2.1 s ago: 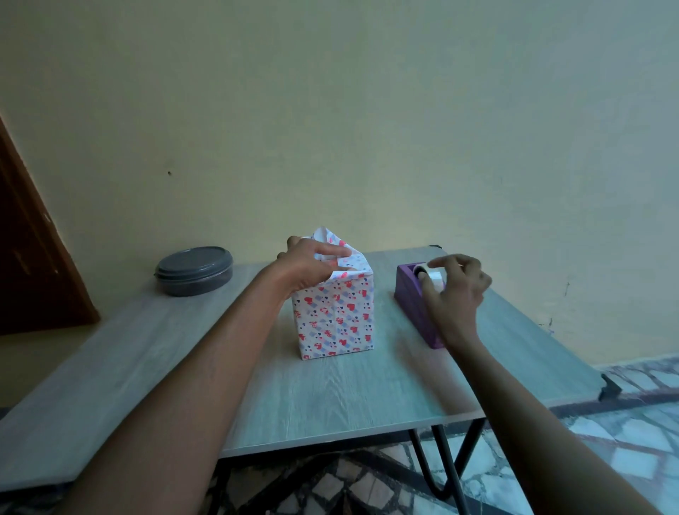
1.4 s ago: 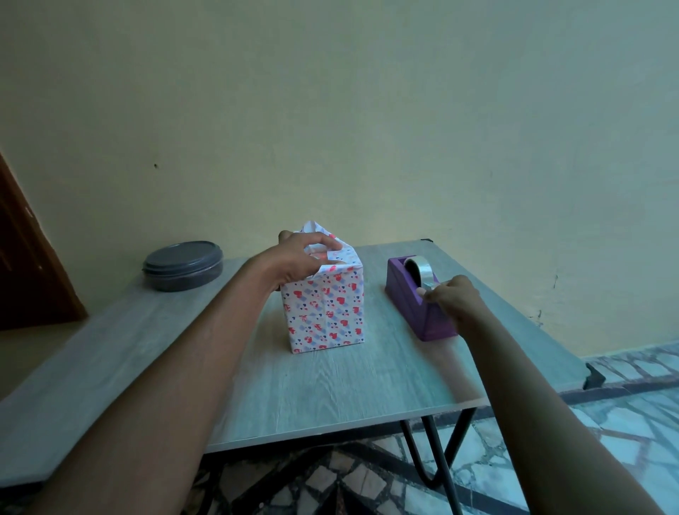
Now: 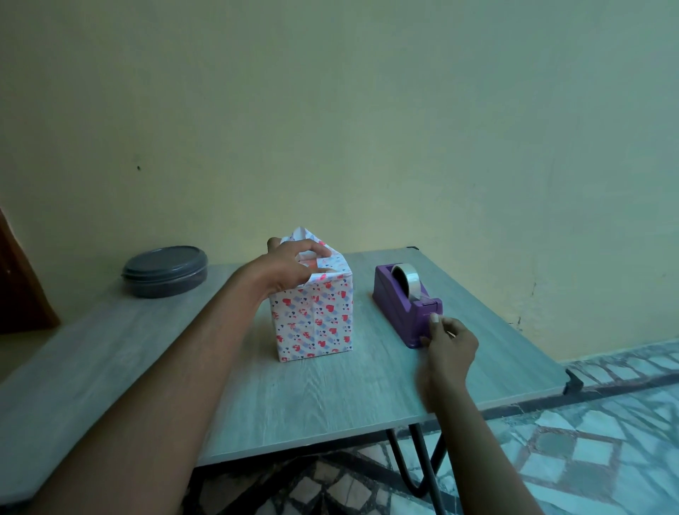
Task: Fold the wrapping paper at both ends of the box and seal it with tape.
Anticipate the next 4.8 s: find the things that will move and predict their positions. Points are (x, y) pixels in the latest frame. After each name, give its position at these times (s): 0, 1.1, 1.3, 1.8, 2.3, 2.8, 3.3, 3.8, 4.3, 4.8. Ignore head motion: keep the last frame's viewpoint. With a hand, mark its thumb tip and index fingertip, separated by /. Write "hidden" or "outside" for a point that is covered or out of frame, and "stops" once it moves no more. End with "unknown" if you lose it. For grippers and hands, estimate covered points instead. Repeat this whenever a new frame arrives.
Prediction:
left hand: (319, 263)/(329, 250) (297, 268)/(319, 243) (304, 268)/(322, 243) (322, 266)/(324, 247) (313, 266)/(325, 246) (284, 248)/(289, 237) (285, 253)/(278, 244) (283, 250)/(277, 246) (281, 252)/(281, 249) (270, 250)/(286, 248)
right hand: (434, 317)/(426, 320) (328, 256)/(336, 231) (325, 260)/(329, 235) (320, 262)/(346, 246) (320, 271)/(335, 264) (333, 255)/(339, 250) (325, 251)/(323, 246) (324, 247)/(319, 240) (330, 247)/(324, 242) (333, 247)/(319, 245)

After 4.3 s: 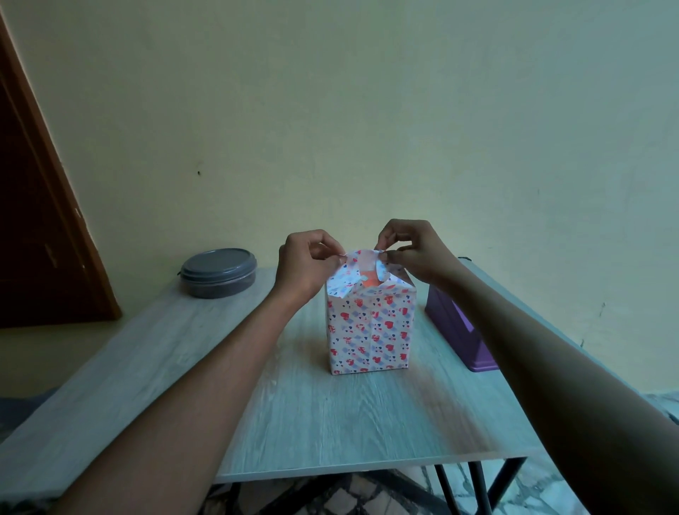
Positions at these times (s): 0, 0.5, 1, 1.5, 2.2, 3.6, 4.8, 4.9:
left hand: (339, 262)/(340, 259) (328, 260)/(345, 259) (353, 265)/(346, 255) (358, 269)/(355, 266) (346, 272)/(355, 267) (355, 297)/(370, 263) (362, 296)/(366, 291) (363, 296)/(366, 289)
right hand: (389, 259)/(384, 253) (394, 259)/(379, 257) (374, 263)/(383, 252) (377, 268)/(371, 267) (386, 275)/(375, 271) (392, 321)/(371, 278) (460, 323)/(486, 330) (464, 313)/(500, 330)

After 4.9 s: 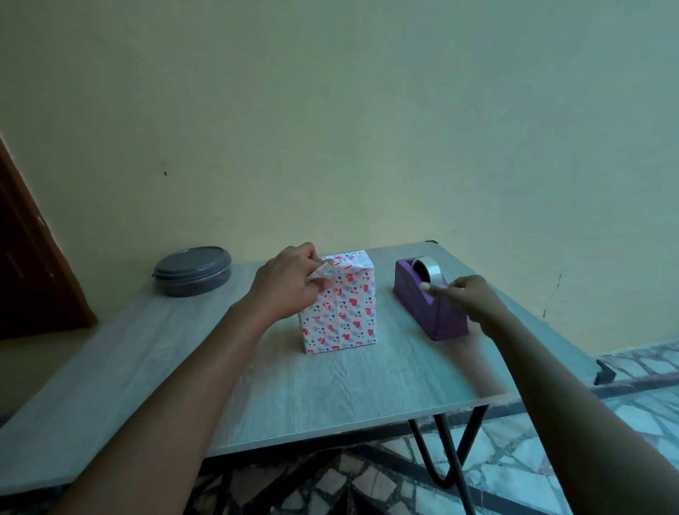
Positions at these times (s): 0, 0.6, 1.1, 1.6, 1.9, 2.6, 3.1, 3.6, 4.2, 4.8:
left hand: (327, 279)/(331, 273) (328, 278)/(331, 274) (327, 277)/(331, 271) (326, 277)/(330, 270) (325, 277)/(329, 271) (328, 280)/(332, 264) (328, 285)/(315, 278) stops
right hand: (421, 288)/(455, 301) (423, 296)/(444, 305) (430, 293)/(453, 294) (454, 304)/(459, 315) (453, 321)/(454, 324) (406, 263)/(399, 247) (342, 262)/(349, 264) (333, 266)/(349, 262) (359, 266)/(373, 250) (369, 264)/(363, 246)

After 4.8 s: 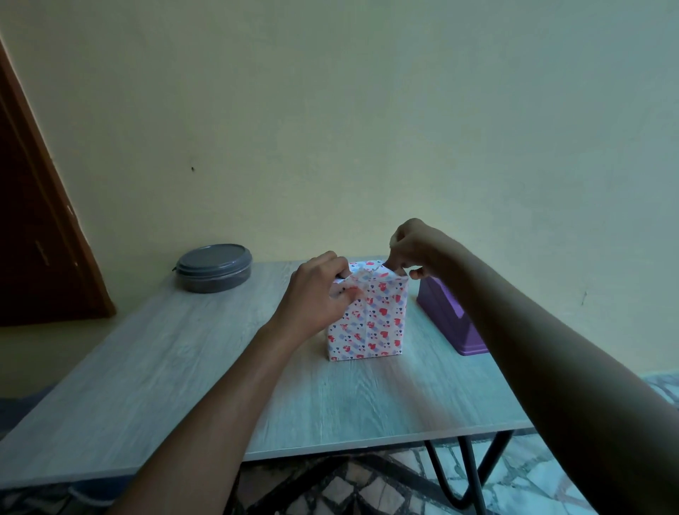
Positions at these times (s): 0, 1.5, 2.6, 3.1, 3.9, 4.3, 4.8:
left hand: (361, 290)/(342, 284) (348, 261)/(355, 257) (361, 265)/(354, 267) (357, 254)/(345, 263) (350, 264)/(347, 258) (363, 269)/(368, 266) (367, 275)/(370, 269)
right hand: (402, 273)/(396, 254) (389, 260)/(379, 255) (383, 259)/(384, 264) (380, 258)/(389, 266) (377, 270)/(394, 256) (387, 267)/(391, 264) (440, 283)/(438, 281)

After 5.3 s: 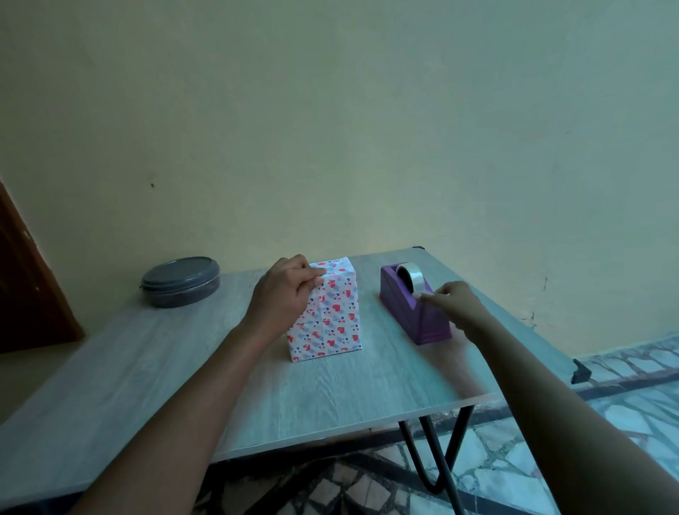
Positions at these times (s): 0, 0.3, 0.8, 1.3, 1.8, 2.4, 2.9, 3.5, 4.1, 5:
left hand: (317, 277)/(322, 269) (316, 277)/(321, 269) (315, 277)/(320, 268) (316, 277)/(320, 269) (317, 278)/(322, 269) (309, 278)/(306, 276) stops
right hand: (413, 296)/(437, 304) (407, 300)/(432, 309) (415, 298)/(432, 290) (433, 302)/(431, 318) (436, 315)/(431, 323) (352, 260)/(354, 224) (326, 263)/(340, 242) (332, 265)/(346, 250) (327, 270)/(343, 256) (341, 273)/(346, 267)

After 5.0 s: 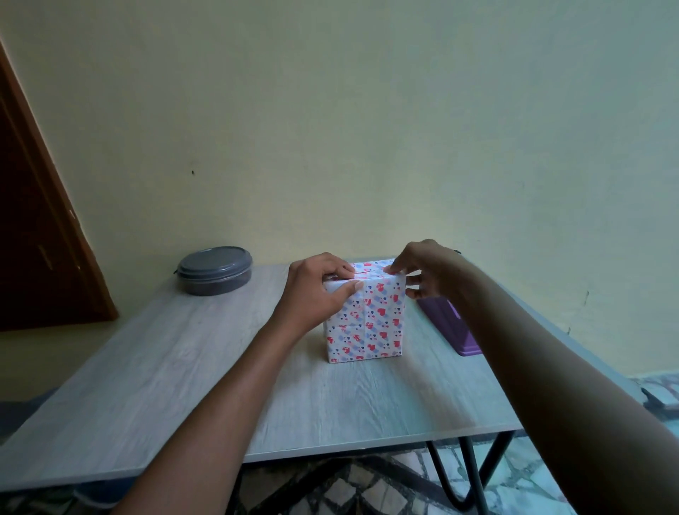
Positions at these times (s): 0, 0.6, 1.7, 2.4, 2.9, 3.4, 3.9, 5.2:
left hand: (359, 285)/(350, 278) (343, 264)/(343, 261) (345, 271)/(342, 275) stops
right hand: (388, 275)/(393, 268) (462, 295)/(480, 311) (479, 292)/(503, 295) (465, 298)/(485, 299) (472, 302)/(490, 305) (468, 298)/(477, 299) (470, 292)/(495, 279) (486, 319)/(502, 317)

